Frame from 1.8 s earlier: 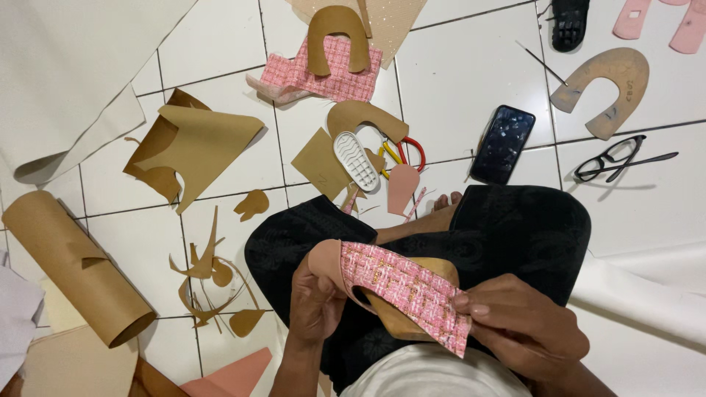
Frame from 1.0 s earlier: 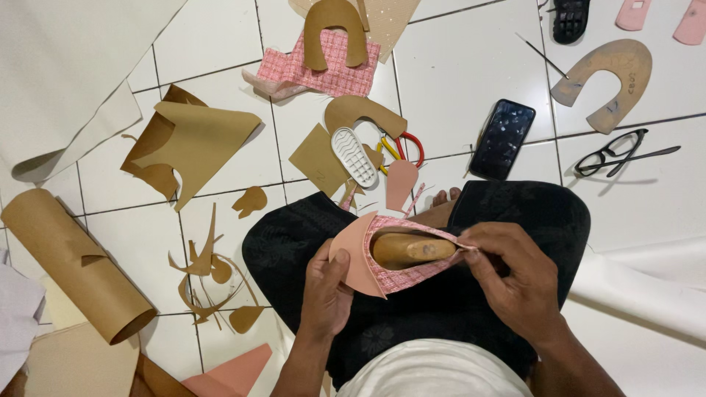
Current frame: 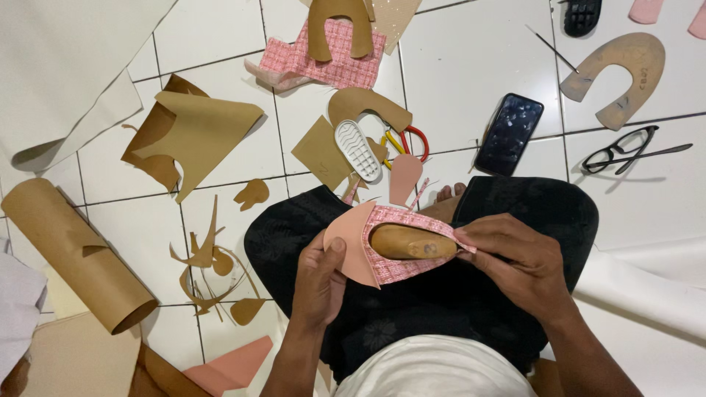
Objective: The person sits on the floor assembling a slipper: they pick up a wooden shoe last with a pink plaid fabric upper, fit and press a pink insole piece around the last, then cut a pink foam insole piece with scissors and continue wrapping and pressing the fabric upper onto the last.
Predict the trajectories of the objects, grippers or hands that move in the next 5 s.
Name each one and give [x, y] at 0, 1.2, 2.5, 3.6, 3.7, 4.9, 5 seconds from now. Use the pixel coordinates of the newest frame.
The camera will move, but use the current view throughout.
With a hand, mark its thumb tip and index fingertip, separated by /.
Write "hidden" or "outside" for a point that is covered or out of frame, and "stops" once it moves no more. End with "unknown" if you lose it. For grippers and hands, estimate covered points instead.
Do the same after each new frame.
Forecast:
pink plaid shoe upper with pink toe cap: [368, 244] [376, 242] [377, 234] [407, 222] [410, 220] [377, 225] [378, 227]
wooden shoe last: [408, 243] [415, 239] [407, 259] [452, 233] [455, 229] [418, 222] [421, 222]
left hand: [336, 240]/[353, 225] [345, 224]/[364, 218] [333, 241]/[349, 219] [347, 222]/[366, 220] [351, 217]/[366, 216] [346, 219]/[334, 185] [351, 219]/[342, 181]
right hand: [466, 255]/[463, 236] [474, 258]/[475, 243] [469, 279]/[471, 258] [498, 239]/[506, 230] [499, 237]/[507, 228] [475, 233]/[472, 213] [480, 235]/[477, 217]

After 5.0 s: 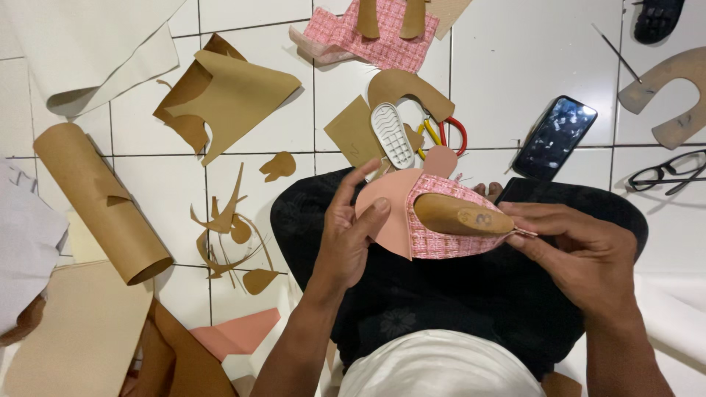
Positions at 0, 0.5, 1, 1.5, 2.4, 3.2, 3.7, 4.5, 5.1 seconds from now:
pink plaid shoe upper with pink toe cap: [411, 215] [461, 198] [468, 205] [450, 197] [408, 225] [421, 214] [439, 215] [425, 228] [420, 226]
wooden shoe last: [457, 216] [460, 222] [464, 214] [448, 203] [449, 239] [467, 228] [484, 240] [474, 235] [467, 227]
left hand: [386, 203]/[380, 164] [419, 231]/[415, 189] [436, 212]/[444, 164] [414, 191]/[423, 153] [375, 212]/[376, 183] [383, 209]/[390, 198] [400, 219]/[404, 184] [391, 216]/[400, 209] [388, 212]/[399, 204]
right hand: [516, 237]/[517, 219] [514, 226]/[500, 219] [502, 230]/[490, 221] [494, 228]/[479, 215] [510, 269]/[520, 248] [520, 250]/[529, 231] [529, 253]/[541, 243] [539, 249]/[543, 234] [527, 241]/[531, 228]

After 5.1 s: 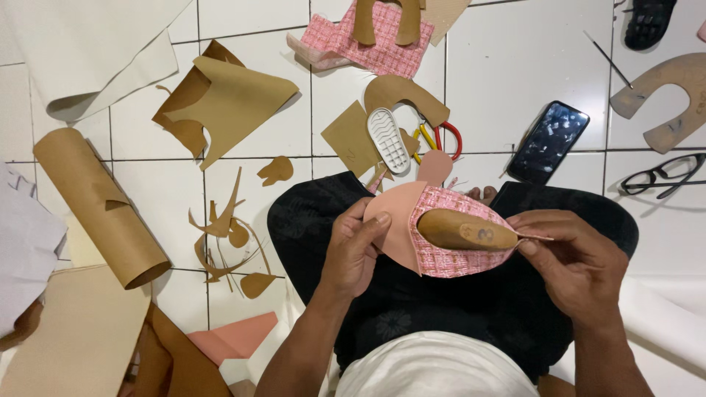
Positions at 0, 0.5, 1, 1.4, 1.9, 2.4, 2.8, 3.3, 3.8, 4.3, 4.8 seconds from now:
pink plaid shoe upper with pink toe cap: [415, 229] [418, 266] [446, 288] [443, 241] [449, 240] [442, 222] [439, 208] [419, 185] [430, 221] [433, 230] [448, 245]
wooden shoe last: [461, 230] [427, 310] [441, 328] [440, 278] [447, 284] [446, 262] [451, 237] [449, 200] [483, 247] [485, 262] [499, 253]
left hand: [383, 216]/[394, 208] [409, 252]/[413, 231] [434, 283]/[440, 258] [424, 228]/[436, 216] [425, 234]/[435, 220] [419, 215]/[426, 206] [417, 201]/[424, 192] [403, 181]/[403, 169] [408, 205]/[422, 187] [413, 221]/[424, 207] [418, 229]/[427, 208]
right hand: [520, 244]/[524, 231] [467, 257]/[453, 234] [464, 280]/[458, 262] [475, 230]/[465, 230] [480, 233]/[476, 233] [470, 212]/[470, 210] [469, 193]/[469, 193] [471, 234]/[468, 188] [469, 267]/[488, 217] [472, 278]/[490, 231] [481, 285]/[495, 234]

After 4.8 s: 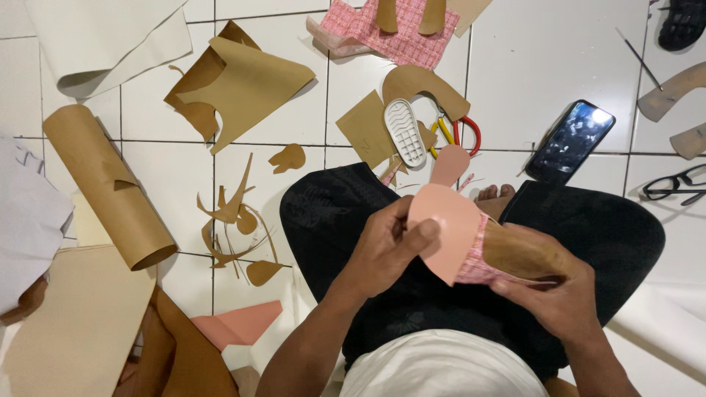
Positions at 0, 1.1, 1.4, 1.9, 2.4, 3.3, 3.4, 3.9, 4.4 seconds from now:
pink plaid shoe upper with pink toe cap: [466, 241] [455, 201] [455, 188] [462, 212] [465, 227] [495, 241] [494, 237] [435, 162] [415, 154]
wooden shoe last: [518, 253] [497, 227] [488, 233] [494, 262] [513, 244] [492, 244] [492, 239] [459, 188] [427, 175]
left hand: [438, 224]/[446, 203] [419, 202]/[436, 180] [435, 195]/[434, 171] [430, 190]/[433, 189] [418, 190]/[432, 183] [463, 224]/[473, 197] [463, 219]/[466, 184] [425, 152]/[426, 139] [410, 131]/[411, 130]
right hand: [496, 284]/[512, 233] [470, 249]/[492, 215] [461, 243]/[506, 213] [469, 259]/[513, 231] [480, 269]/[501, 225] [532, 277]/[484, 262] [531, 273]/[488, 253] [450, 208]/[469, 167] [430, 162]/[435, 151]

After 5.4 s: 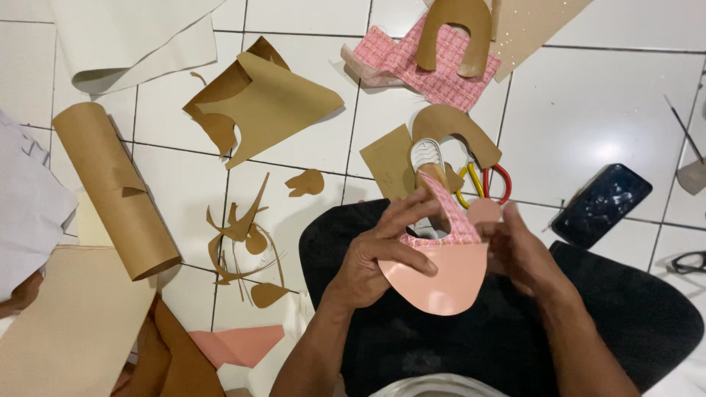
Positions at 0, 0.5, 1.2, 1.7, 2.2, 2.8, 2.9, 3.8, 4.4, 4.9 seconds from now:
pink plaid shoe upper with pink toe cap: [438, 254] [472, 245] [456, 236] [455, 222] [421, 265] [379, 230] [379, 228] [407, 242] [468, 237] [453, 226]
scissors with red and yellow handles: [484, 184] [484, 184] [484, 184] [484, 184] [484, 184] [481, 183] [484, 185] [535, 214] [655, 211] [622, 204]
left hand: [422, 275]/[429, 272] [390, 258]/[421, 240] [404, 255]/[421, 249] [419, 252]/[428, 232] [396, 301]/[416, 281] [405, 217]/[415, 223] [406, 217]/[414, 219] [434, 237]/[439, 237] [393, 278]/[362, 226] [392, 232]/[397, 201]
right hand: [504, 208]/[463, 236] [503, 270]/[501, 260] [513, 258]/[497, 254] [504, 244]/[497, 225] [454, 261]/[443, 251] [474, 194]/[494, 188] [475, 194]/[493, 193] [486, 235]/[498, 227] [556, 234]/[578, 222] [538, 239]/[550, 218]

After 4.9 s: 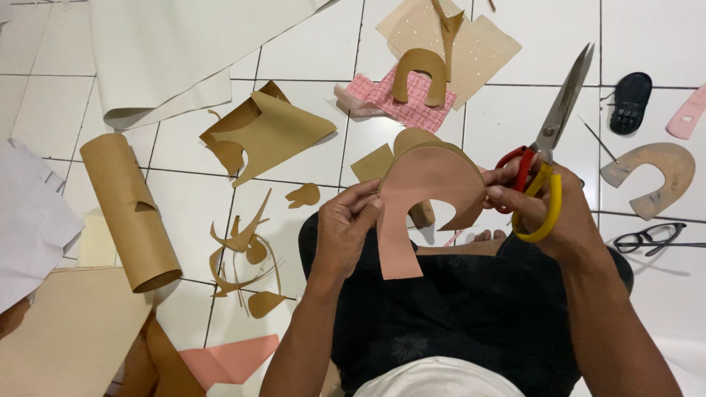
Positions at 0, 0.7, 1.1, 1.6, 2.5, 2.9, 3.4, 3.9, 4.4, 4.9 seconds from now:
pink plaid shoe upper with pink toe cap: [428, 193] [406, 190] [400, 192] [402, 202] [399, 213] [394, 213] [399, 223] [398, 226] [409, 237] [414, 244]
scissors with red and yellow handles: [542, 157] [509, 212] [472, 255] [477, 260] [477, 263] [475, 271] [477, 272] [480, 275] stops
left hand: [381, 202]/[384, 180] [443, 215]/[417, 171] [430, 222]/[402, 182] [435, 228]/[408, 190] [425, 241]/[412, 205] [420, 239]/[405, 206] [418, 240]/[405, 207] [419, 252]/[412, 220] [418, 275]/[420, 228] [418, 290]/[429, 247]
right hand: [492, 195]/[498, 179] [482, 227]/[477, 224] [470, 285]/[451, 280] [468, 288]/[458, 284] [466, 288]/[450, 279] [458, 292]/[453, 291] [459, 292]/[455, 293] [464, 295]/[458, 293] [468, 305]/[466, 297] [464, 310]/[472, 300]

